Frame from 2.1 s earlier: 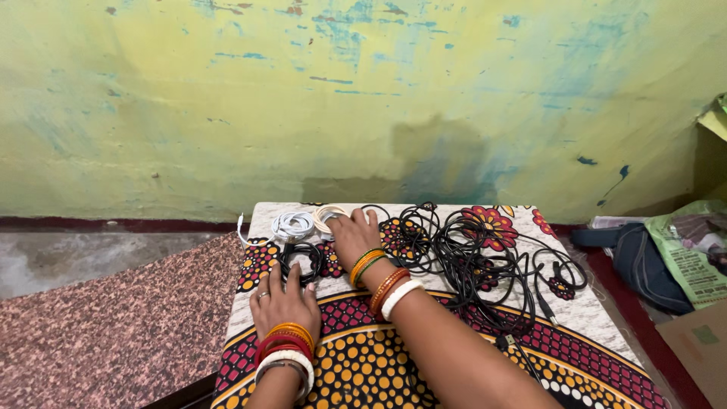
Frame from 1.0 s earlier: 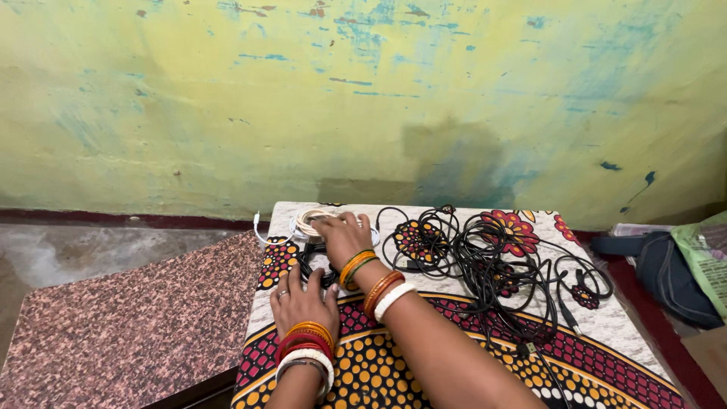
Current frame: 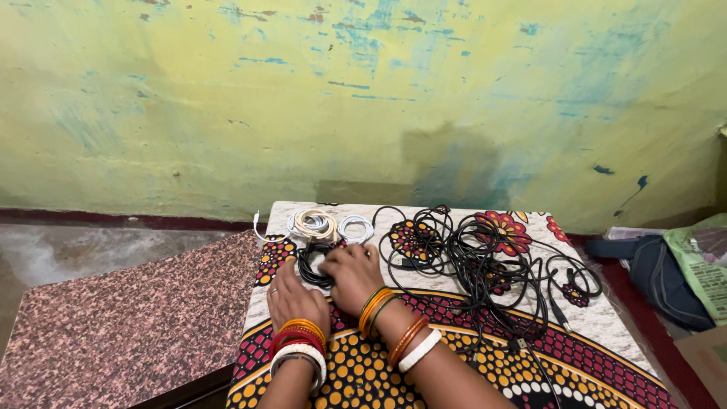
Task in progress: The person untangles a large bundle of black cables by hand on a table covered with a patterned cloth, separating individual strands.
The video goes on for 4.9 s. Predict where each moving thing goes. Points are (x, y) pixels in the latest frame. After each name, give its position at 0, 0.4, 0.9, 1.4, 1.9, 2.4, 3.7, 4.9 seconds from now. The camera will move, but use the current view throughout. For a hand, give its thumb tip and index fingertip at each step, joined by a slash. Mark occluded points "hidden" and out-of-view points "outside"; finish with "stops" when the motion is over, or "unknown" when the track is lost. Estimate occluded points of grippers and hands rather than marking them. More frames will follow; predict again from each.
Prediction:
small coiled black cable: (318, 264) (325, 253) (349, 222) stops
long black cable: hidden hidden hidden (434, 366) (434, 366) (434, 366) (465, 331) (415, 293)
left hand: (308, 288)/(288, 259) (303, 279)/(280, 255) (306, 280)/(289, 259) (303, 280)/(291, 262) (404, 329)/(397, 299) (405, 328)/(400, 300) (453, 344)/(454, 324) (296, 286)/(297, 291)
right hand: (339, 286)/(322, 270) (348, 276)/(331, 267) (367, 248)/(352, 222) (421, 282)/(425, 259) (427, 291)/(436, 264) (431, 360)/(438, 312) (509, 345)/(503, 327) (489, 338)/(499, 335)

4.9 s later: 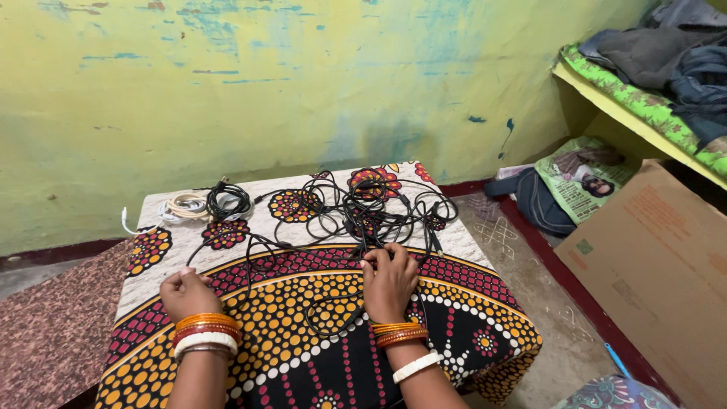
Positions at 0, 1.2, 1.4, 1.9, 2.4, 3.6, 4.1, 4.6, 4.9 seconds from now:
long black cable: (307, 249) (339, 268) (353, 267) (342, 243) (348, 250) (336, 263) (354, 257) stops
left hand: (183, 266)/(186, 272) (340, 273)/(336, 264) (350, 264)/(344, 270) (241, 206)/(251, 231) (233, 258)/(227, 251) (323, 259)/(331, 256) (340, 270)/(337, 277) (297, 250)/(301, 262) (262, 254)/(272, 265)
right hand: (363, 265)/(370, 260) (350, 269)/(351, 250) (344, 267)/(351, 253) (373, 253)/(373, 246) (379, 251)/(367, 247) (343, 269)/(340, 259) (381, 244)/(369, 244) (377, 248)/(379, 244) (361, 262)/(366, 270)

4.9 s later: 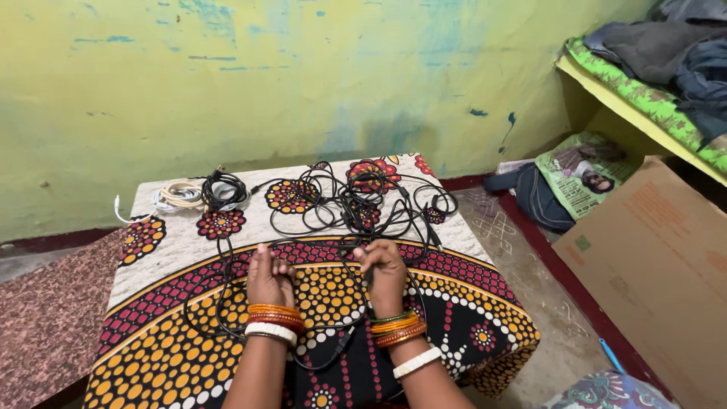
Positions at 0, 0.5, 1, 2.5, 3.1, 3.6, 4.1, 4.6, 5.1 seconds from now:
long black cable: (353, 250) (346, 246) (333, 259) (337, 240) (359, 229) (362, 232) (372, 220) (366, 226) (358, 242)
left hand: (258, 246)/(267, 257) (313, 230)/(315, 239) (325, 236)/(328, 241) (330, 241)/(319, 234) (323, 225)/(327, 207) (306, 223)/(319, 195) (348, 236)/(365, 224) (346, 245)/(362, 253) (330, 246)/(343, 261)
right hand: (359, 256)/(364, 265) (358, 251)/(354, 241) (327, 284)/(321, 274) (337, 256)/(337, 245) (396, 231)/(382, 225) (393, 237)/(378, 228) (398, 233)/(387, 223) (384, 249)/(373, 241) (393, 254)/(381, 249)

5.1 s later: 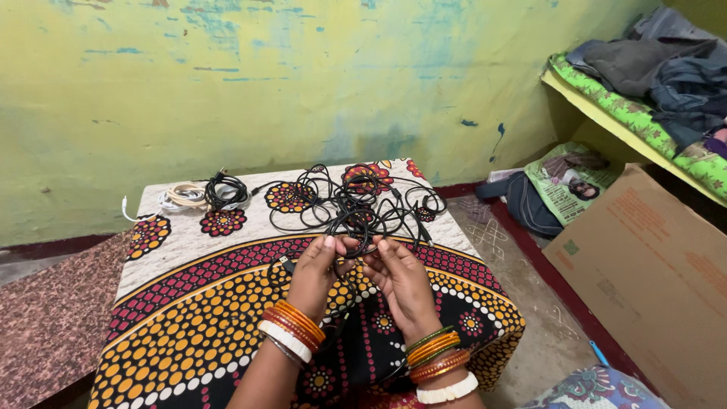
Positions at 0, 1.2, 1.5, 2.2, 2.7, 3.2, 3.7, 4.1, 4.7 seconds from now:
long black cable: (353, 235) (357, 253) (356, 258) (385, 212) (378, 213) (367, 220) (361, 222) (353, 237) (354, 241)
left hand: (328, 239)/(340, 252) (339, 237)/(349, 249) (350, 246)/(355, 256) (337, 231)/(334, 216) (358, 235)/(362, 231) (344, 226)/(363, 232) (337, 221)/(357, 227) (335, 222)/(337, 231) (342, 229)/(346, 235)
right hand: (386, 246)/(374, 242) (383, 256)/(373, 253) (372, 261)/(365, 250) (416, 207)/(409, 202) (395, 228)/(388, 223) (385, 237)/(377, 235) (371, 242)/(362, 244) (371, 245)/(380, 219) (356, 252)/(357, 233)

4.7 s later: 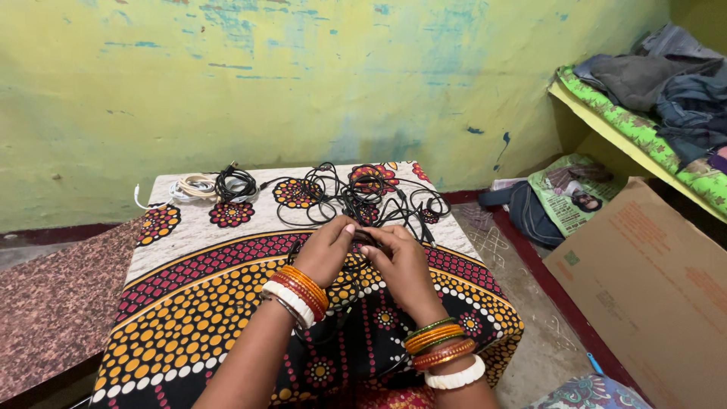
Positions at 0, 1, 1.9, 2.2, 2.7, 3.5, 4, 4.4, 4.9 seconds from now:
long black cable: (361, 239) (424, 209) (368, 251) (365, 253) (369, 249) (385, 242) (390, 196) (381, 198) (372, 199)
left hand: (350, 227)/(353, 233) (346, 251)/(344, 248) (262, 240)/(261, 245) (305, 264)/(290, 261) (337, 261)/(331, 260) (272, 248)/(245, 225) (357, 203)/(363, 193) (363, 224)/(359, 212) (358, 218)/(364, 211)
right hand: (363, 249)/(364, 231) (442, 215)/(434, 210) (383, 254)/(382, 247) (379, 253)/(378, 247) (381, 255)/(380, 250) (400, 247)/(394, 243) (407, 200)/(400, 191) (393, 214)/(384, 209) (378, 220)/(369, 217)

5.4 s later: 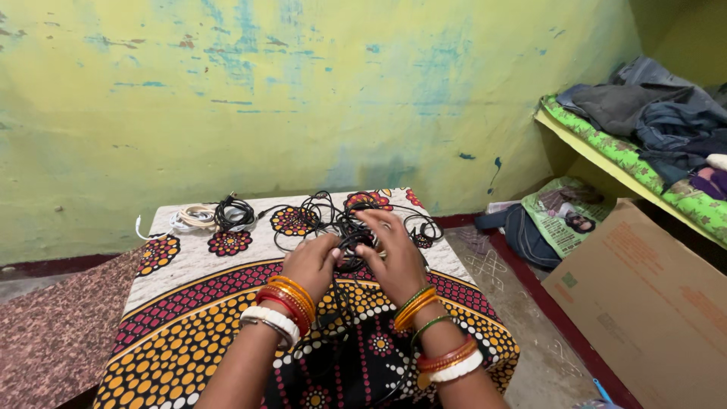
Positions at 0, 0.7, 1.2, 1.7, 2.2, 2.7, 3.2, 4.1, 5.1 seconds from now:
long black cable: (354, 243) (401, 239) (395, 236) (393, 226) (383, 226) (378, 235) (367, 238) (355, 254) (383, 251)
left hand: (337, 250)/(337, 246) (325, 261)/(321, 260) (323, 271)/(328, 255) (346, 265)/(329, 236) (363, 266)/(361, 229) (308, 221)/(348, 230) (345, 241)/(355, 239) (340, 237)/(339, 247) (320, 253)/(327, 262)
right hand: (361, 248)/(361, 214) (418, 232)/(410, 233) (413, 231)/(407, 233) (414, 218)/(403, 216) (404, 230)/(395, 225) (399, 235)/(390, 232) (385, 240)/(376, 240) (360, 265)/(387, 249) (396, 243)/(390, 249)

